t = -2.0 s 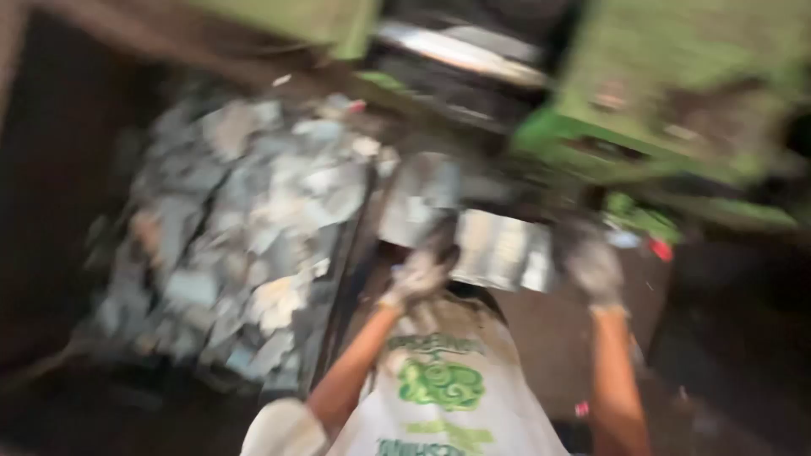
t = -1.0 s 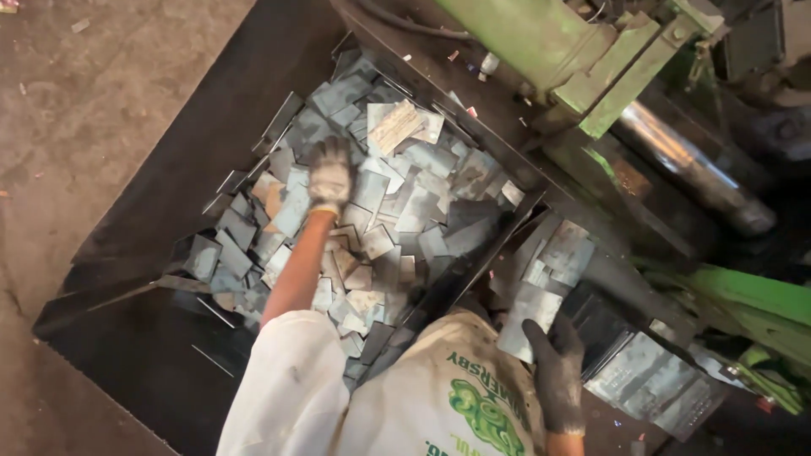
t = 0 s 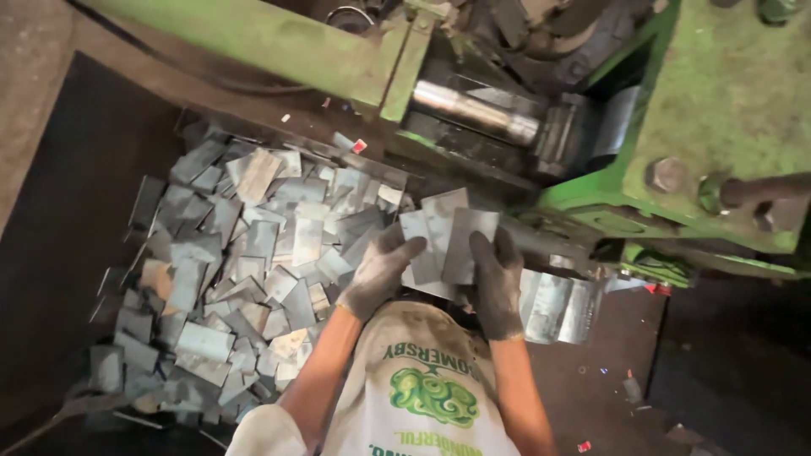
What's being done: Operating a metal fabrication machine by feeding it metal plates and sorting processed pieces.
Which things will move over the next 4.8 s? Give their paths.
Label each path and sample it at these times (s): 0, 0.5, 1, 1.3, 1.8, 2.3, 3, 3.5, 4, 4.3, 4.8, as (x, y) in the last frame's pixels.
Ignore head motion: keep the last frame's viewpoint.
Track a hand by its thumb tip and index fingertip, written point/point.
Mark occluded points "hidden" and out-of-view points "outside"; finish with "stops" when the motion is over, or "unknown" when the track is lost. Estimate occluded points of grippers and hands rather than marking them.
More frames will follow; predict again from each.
flat steel plate: (424, 243) (438, 229) (420, 250) (408, 233) (515, 97) (508, 91) stops
flat steel plate: hidden hidden hidden hidden hidden (441, 206) (492, 141) (543, 106) stops
flat steel plate: hidden hidden hidden hidden hidden hidden hidden (472, 185) (407, 256) (425, 232) (546, 129)
stamped steel plate: hidden (575, 132) (561, 112) (545, 265) (529, 282) (524, 287) stops
stamped steel plate: hidden hidden hidden (619, 84) (619, 84) (570, 99) (578, 282) (550, 297) stops
stamped steel plate: hidden hidden hidden hidden hidden hidden (594, 105) (594, 105) (577, 111) (566, 221) (601, 292)
left hand: (418, 244)/(423, 235) (411, 192)/(455, 194) (400, 225)/(430, 231) (400, 223)/(413, 229) (504, 93)/(513, 86) (443, 186)/(447, 184) (489, 129)/(493, 110) (475, 162)/(483, 160) (406, 233)/(425, 241) (417, 216)/(427, 214) (557, 110)/(556, 112)
right hand: (477, 235)/(474, 218) (487, 195)/(504, 176) (566, 130)/(585, 97) (564, 275)/(565, 260) (530, 269)/(558, 254) (533, 121)/(557, 92) (580, 288)/(591, 273) (524, 157)/(538, 140) (562, 117)/(572, 99) (577, 237)/(582, 199) (599, 294)/(625, 278)

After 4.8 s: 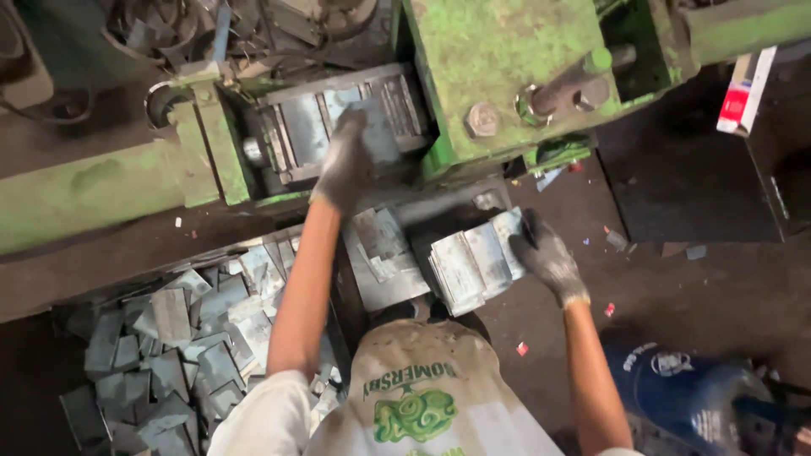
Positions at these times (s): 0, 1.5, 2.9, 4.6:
flat steel plate: (374, 133) (359, 115) hidden hidden
stamped steel plate: (512, 241) (494, 256) stops
left hand: (369, 113)/(374, 111) (391, 324)/(375, 314) (440, 301)/(434, 293) (185, 339)/(188, 326)
right hand: (514, 240)/(528, 209) (545, 180)/(550, 179) (445, 266)/(446, 247) unknown

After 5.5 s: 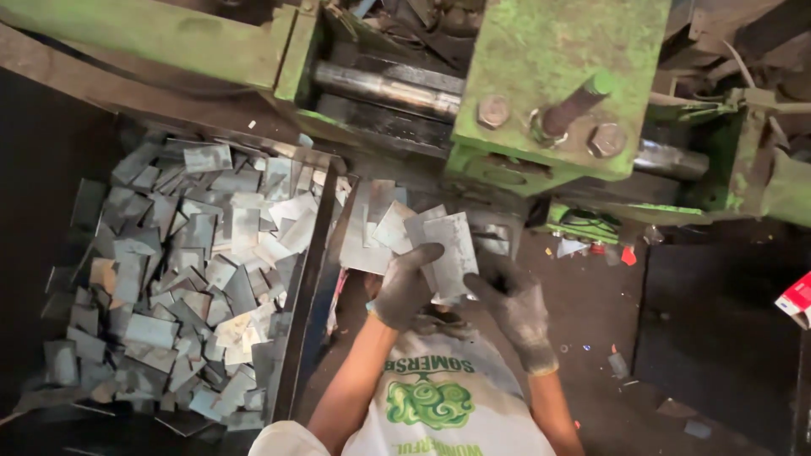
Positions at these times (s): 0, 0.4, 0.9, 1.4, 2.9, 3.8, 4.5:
bunch of flat steel plates: (437, 247) (463, 258) (493, 250) (416, 268) (397, 266) (343, 260) (329, 260)
flat steel plate: hidden hidden hidden hidden (645, 149) (661, 134) (661, 134)
stamped steel plate: hidden hidden hidden hidden (600, 142) (630, 144) (554, 242)
left hand: (433, 251)/(447, 223) (458, 251)/(491, 229) (489, 257)/(495, 232) (385, 247)/(426, 248) (384, 242)/(408, 237) (325, 240)/(350, 236) (309, 243)/(331, 239)
right hand: (472, 279)/(478, 266) (490, 292)/(505, 269) (528, 280)/(529, 254) (622, 150)/(644, 133) (647, 163)/(660, 158) (616, 139)/(628, 123) (575, 245)/(575, 244)

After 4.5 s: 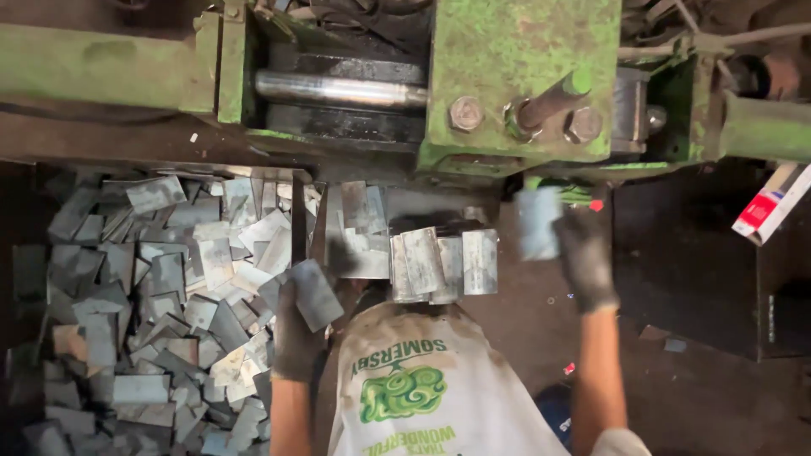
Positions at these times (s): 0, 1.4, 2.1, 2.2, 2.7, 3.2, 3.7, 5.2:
bunch of flat steel plates: (314, 294) (356, 282) (392, 285) (390, 288) (460, 258) (537, 98) (535, 89) hidden
stamped steel plate: (539, 223) (424, 266) (424, 266) hidden hidden hidden hidden hidden
stamped steel plate: hidden hidden (466, 255) (428, 260) (427, 263) (426, 266) (426, 266) hidden
left hand: (289, 282)/(311, 271) (353, 279)/(350, 269) (374, 275)/(395, 268) (370, 275)/(391, 268) (430, 268)/(421, 242) (352, 284)/(352, 269) (355, 284)/(349, 271) (442, 255)/(423, 225)
right hand: (560, 225)/(561, 223) (546, 91)/(571, 75) (464, 259)/(470, 240) (427, 270)/(425, 255) (483, 273)/(489, 246) (545, 111)/(554, 93) (535, 147)/(526, 117) (497, 234)/(498, 217)

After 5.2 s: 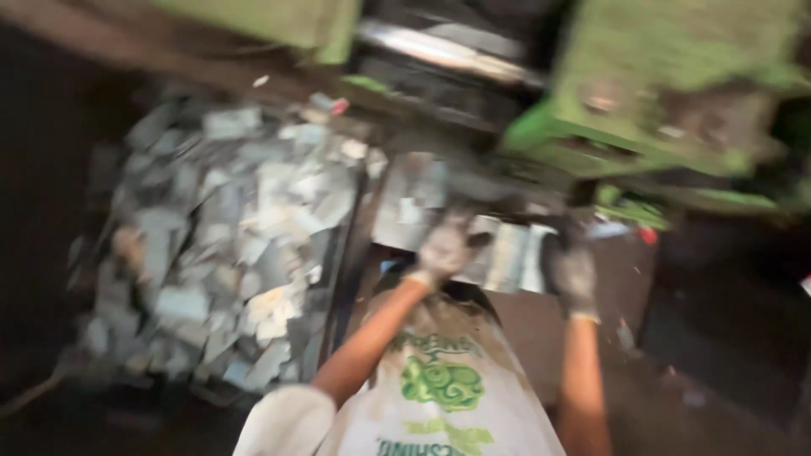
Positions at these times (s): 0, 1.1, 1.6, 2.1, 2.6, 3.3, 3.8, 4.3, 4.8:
flat steel plate: hidden hidden hidden (456, 47) (456, 47) (479, 49) (457, 39) (469, 183) (461, 223)
bunch of flat steel plates: hidden hidden (252, 139) (277, 168) (336, 173) (345, 198) (356, 204) (327, 208) (391, 82)
left hand: (488, 241)/(476, 207) (331, 143)/(291, 121) (255, 139)/(256, 135) (243, 142)/(269, 131) (298, 146)/(335, 140) (319, 158)/(353, 171) (338, 169)/(365, 179) (324, 181)/(340, 176) (385, 41)/(399, 37)
right hand: (550, 236)/(554, 219) (468, 234)/(474, 222) (369, 178)/(367, 162) (311, 169)/(317, 147) (400, 148)/(411, 131) (470, 72)/(488, 39) (427, 59)/(472, 24) (486, 203)/(497, 201) (463, 234)/(496, 222)

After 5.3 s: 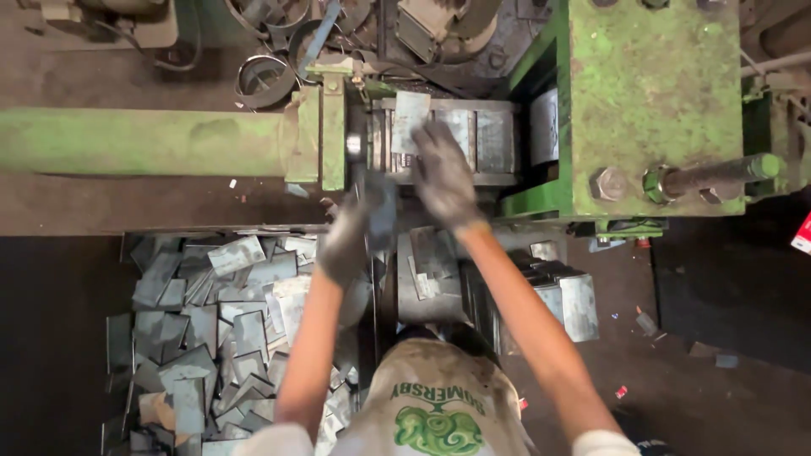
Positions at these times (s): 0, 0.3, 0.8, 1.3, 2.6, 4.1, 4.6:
flat steel plate: (454, 133) (454, 133) (448, 132) (566, 301) (539, 319) stops
flat steel plate: (494, 139) (494, 139) (494, 139) (494, 139) (512, 266) (566, 284) hidden
bunch of flat steel plates: (379, 209) (369, 307) (371, 309) (401, 262) (383, 309) (384, 314) (417, 327)
flat steel plate: hidden hidden hidden (396, 258) (440, 127) stops
flat steel plate: hidden hidden hidden hidden hidden (485, 120) (507, 144)
left hand: (377, 192)/(387, 183) (364, 290)/(369, 273) (362, 319)/(367, 297) (387, 242)/(401, 235) (368, 286)/(387, 291) (367, 294)/(378, 282) (398, 315)/(407, 303)
right hand: (416, 166)/(420, 136) (386, 191)/(399, 151) (464, 147)/(469, 108) (561, 310)/(576, 283) (533, 259)/(524, 221) (464, 154)/(468, 125) (562, 288)/(558, 273)

